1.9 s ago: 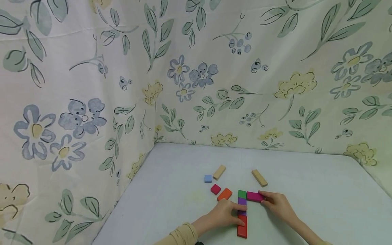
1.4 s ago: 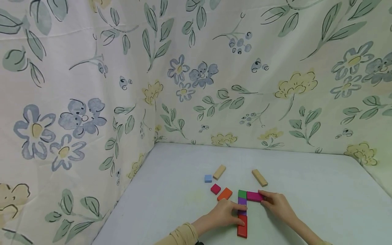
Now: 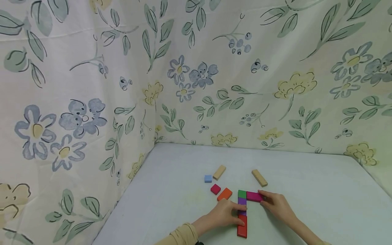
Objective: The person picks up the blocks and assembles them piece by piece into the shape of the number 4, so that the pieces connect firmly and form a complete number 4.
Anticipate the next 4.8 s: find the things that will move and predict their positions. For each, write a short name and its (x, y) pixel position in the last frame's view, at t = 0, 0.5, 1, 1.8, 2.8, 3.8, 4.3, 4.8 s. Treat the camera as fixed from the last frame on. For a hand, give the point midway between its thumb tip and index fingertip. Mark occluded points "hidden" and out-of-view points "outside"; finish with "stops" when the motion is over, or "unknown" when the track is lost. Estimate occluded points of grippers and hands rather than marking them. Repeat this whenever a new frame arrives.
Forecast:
right hand: (261, 199) (260, 199) (269, 188) (264, 190) (259, 181) (263, 181) (260, 177) (255, 176)

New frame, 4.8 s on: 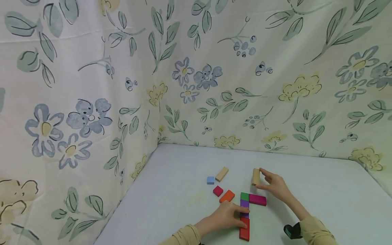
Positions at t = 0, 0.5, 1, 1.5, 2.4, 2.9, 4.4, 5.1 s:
long natural wood block: (256, 177) (252, 177) (248, 178) (246, 180) (246, 183) stops
right hand: (258, 178) (254, 179) (249, 179) (247, 181) (247, 184) (247, 186) stops

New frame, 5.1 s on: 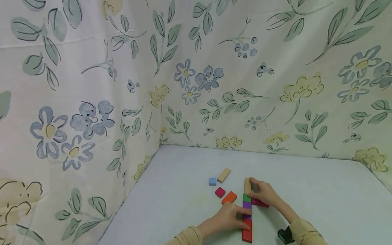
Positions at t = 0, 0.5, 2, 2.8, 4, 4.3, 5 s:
right hand: (249, 189) (249, 188) (251, 192) (250, 200) (249, 205) stops

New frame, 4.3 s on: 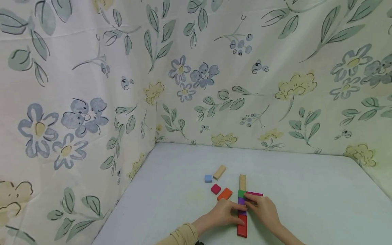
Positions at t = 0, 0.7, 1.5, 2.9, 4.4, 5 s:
left hand: (247, 218) (247, 219) (247, 220) (226, 198) (224, 197) (227, 193)

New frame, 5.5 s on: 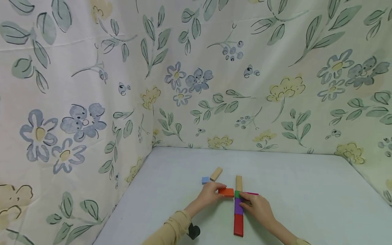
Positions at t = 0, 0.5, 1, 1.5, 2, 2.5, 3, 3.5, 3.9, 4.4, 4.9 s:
left hand: (225, 192) (225, 190) (225, 192) (226, 193) (227, 194) (227, 195) (227, 195) (227, 193) (223, 190) (214, 188) (211, 189)

